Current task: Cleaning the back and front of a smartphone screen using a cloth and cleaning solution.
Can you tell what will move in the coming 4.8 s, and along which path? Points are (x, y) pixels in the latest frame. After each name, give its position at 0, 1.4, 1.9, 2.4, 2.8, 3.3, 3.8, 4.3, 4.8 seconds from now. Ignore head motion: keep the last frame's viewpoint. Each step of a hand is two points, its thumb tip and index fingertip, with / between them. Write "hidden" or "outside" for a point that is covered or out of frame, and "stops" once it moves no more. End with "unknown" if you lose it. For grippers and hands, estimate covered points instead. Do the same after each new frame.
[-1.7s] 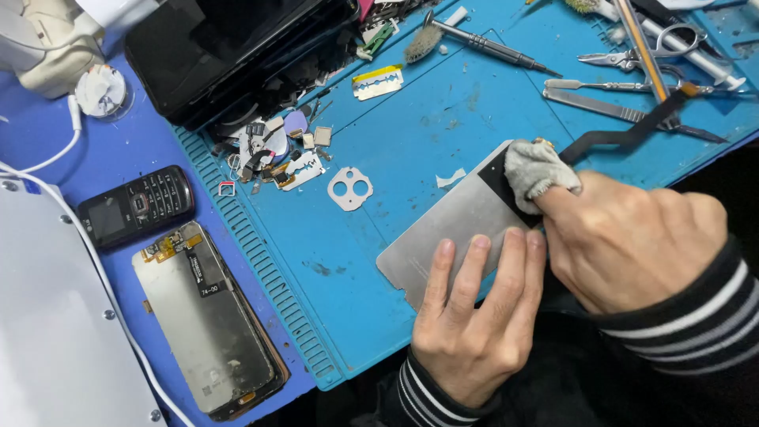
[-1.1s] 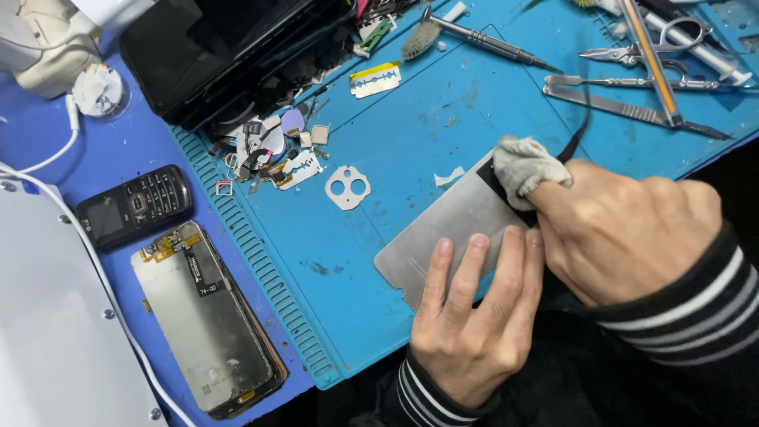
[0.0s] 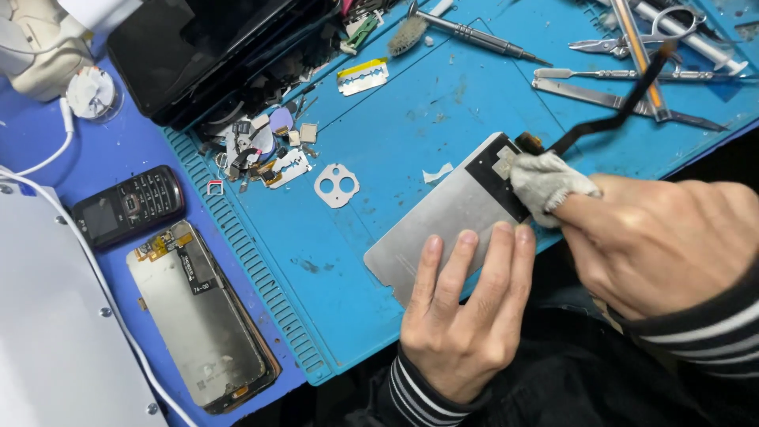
grey-white cleaning cloth: (549, 185) (585, 208) (564, 205) (510, 179) (494, 182) (514, 189) (534, 177) (541, 205) (539, 190)
left hand: (517, 257)/(526, 231) (512, 253)/(519, 231) (512, 254)/(520, 229) (510, 258)/(518, 228) (510, 258)/(516, 245) stops
right hand: (580, 202)/(556, 181) (615, 242)/(559, 209) (600, 239)/(538, 200) (541, 194)/(553, 189) (528, 201)/(536, 197) (546, 207)/(525, 181) (569, 191)/(570, 195) (578, 231)/(575, 224) (574, 206)/(580, 207)

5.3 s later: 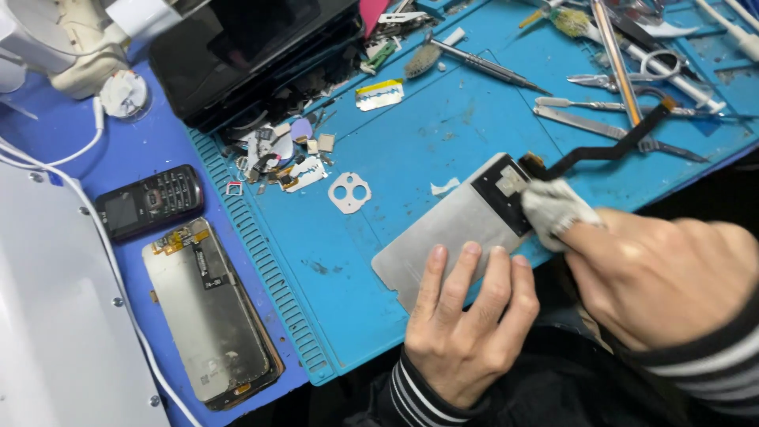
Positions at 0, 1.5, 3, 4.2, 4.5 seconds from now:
grey-white cleaning cloth: (556, 211) (636, 205) (564, 176) (519, 171) (517, 185)
left hand: (513, 273)/(522, 260) (549, 219)/(553, 172) (544, 214)/(543, 193) (533, 230)/(529, 218) (516, 268)/(519, 225)
right hand: (583, 240)/(563, 207) (646, 242)/(598, 204) (598, 198)/(586, 190) (539, 186)/(567, 186) (548, 209)/(550, 197)

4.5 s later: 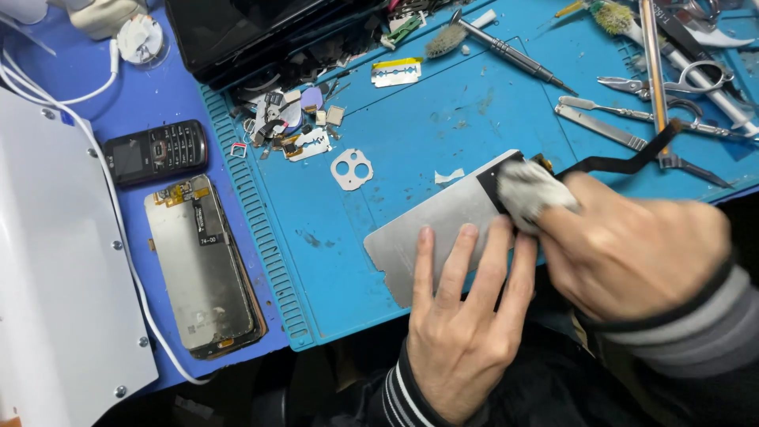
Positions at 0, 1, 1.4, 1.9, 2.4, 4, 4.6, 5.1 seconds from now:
smartphone screen with silver back and flex cable: (455, 228) (463, 224) (460, 228) (468, 229) (467, 231) (464, 282) (445, 271) (444, 277)
grey-white cleaning cloth: (533, 193) (547, 239) (553, 262) (535, 268) (590, 238) hidden (555, 175) (558, 194)
left hand: (515, 279)/(528, 237) (504, 286)/(509, 265) (502, 295)/(499, 273) (500, 307)/(489, 285) (498, 304)/(486, 295) (604, 274)/(615, 168) (477, 289)/(438, 213) (494, 294)/(439, 214)
right hand: (561, 223)/(565, 212) (578, 264)/(585, 271) (594, 285)/(581, 278) (585, 281)/(566, 271) (621, 264)/(577, 254) unknown

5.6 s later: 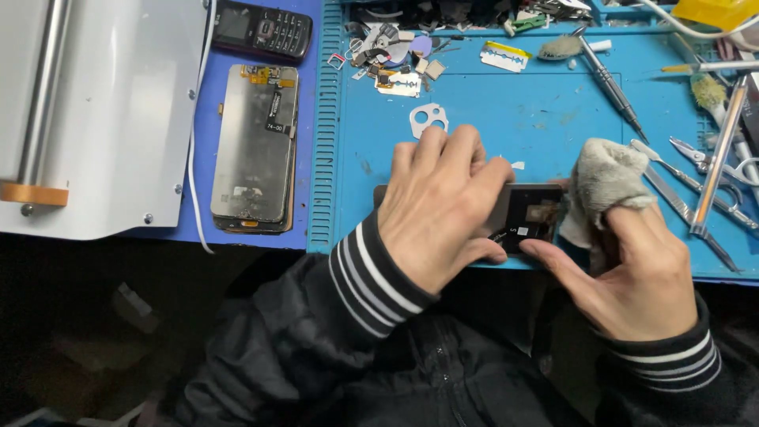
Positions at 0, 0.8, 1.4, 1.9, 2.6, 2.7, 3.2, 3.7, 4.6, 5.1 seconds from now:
smartphone screen with silver back and flex cable: (470, 218) (492, 212) (502, 205) (499, 198) (505, 200) (506, 199) (497, 209) (486, 200) stops
grey-white cleaning cloth: (607, 184) (661, 208) (626, 190) (697, 267) (685, 253) (693, 243) (678, 243) (565, 298) (507, 325) (487, 311)
left hand: (502, 257)/(498, 180) (443, 240)/(452, 254) (458, 238)/(467, 234) (487, 234)/(483, 214) (537, 248)/(535, 166) (538, 246)/(535, 166) (531, 256)/(532, 170) (541, 317)/(568, 252) (500, 385)/(507, 272) (482, 266)/(473, 223)
right hand: (535, 250)/(580, 215) (598, 206)/(635, 178) (599, 239)/(608, 174) (676, 277)/(688, 206) (634, 272)/(647, 250) (642, 245)/(663, 234) (631, 242)/(651, 231) (534, 324)/(543, 288) (501, 357)/(493, 330) (558, 315)/(509, 288)

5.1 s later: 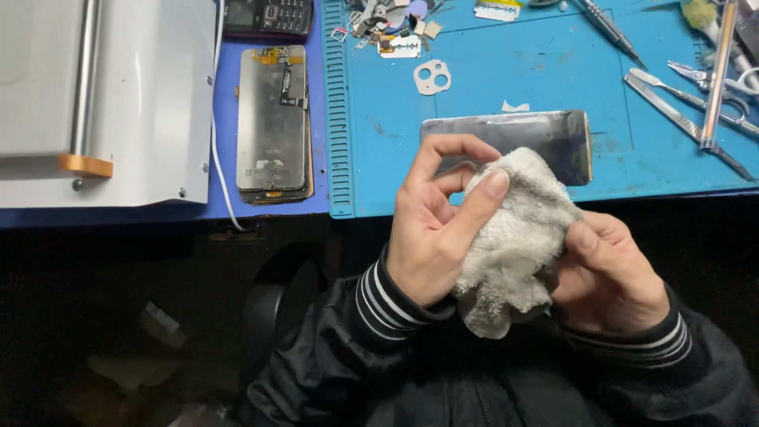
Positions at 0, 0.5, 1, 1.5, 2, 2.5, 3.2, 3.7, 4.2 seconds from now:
grey-white cleaning cloth: (512, 237) (546, 268) (571, 221) (582, 224) (591, 233) (684, 212) (584, 174) (593, 132) (601, 133)
left hand: (504, 189)/(492, 153) (548, 235)/(545, 212) (497, 233)/(511, 172) (523, 226)/(534, 201) (528, 260)/(531, 235) (537, 189)/(550, 163) (521, 179)/(541, 149) (526, 181)/(551, 150) (529, 181)/(555, 150)
right hand: (580, 235)/(532, 221) (621, 243)/(586, 249) (638, 232)/(579, 173) (617, 240)/(586, 212) (552, 267)/(568, 229) (651, 224)/(647, 185) (604, 186)/(584, 150) (611, 148)/(610, 149) (620, 150)/(608, 143)

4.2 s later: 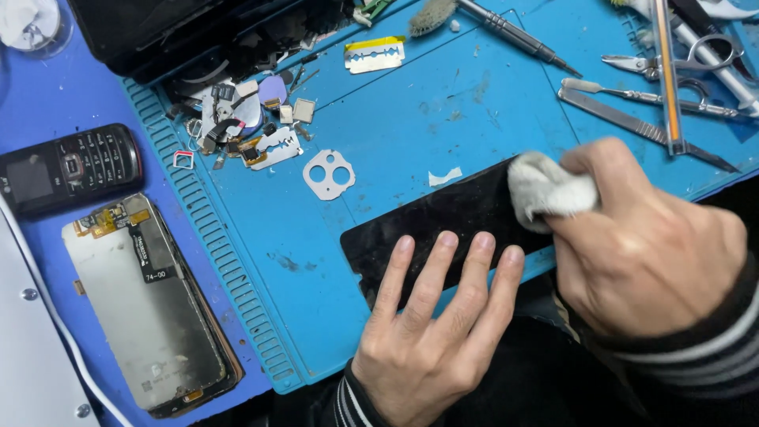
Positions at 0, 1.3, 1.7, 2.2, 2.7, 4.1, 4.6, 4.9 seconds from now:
grey-white cleaning cloth: (547, 191) (567, 192) (571, 206) (545, 187) (523, 199) (524, 195) (581, 169) (564, 168)
left hand: (499, 288)/(514, 252) (501, 285)/(511, 256) (498, 286)/(508, 256) (499, 290)/(510, 257) (499, 286)/(504, 254) (493, 282)/(494, 251) (487, 286)/(487, 256) (485, 285)/(482, 256)
right hand: (576, 209)/(559, 200) (574, 230)/(556, 204) (567, 222)/(549, 200) (603, 207)/(534, 175) (601, 217)/(520, 190) (576, 212)/(518, 196) (574, 184)/(565, 143) (562, 187)/(550, 156)

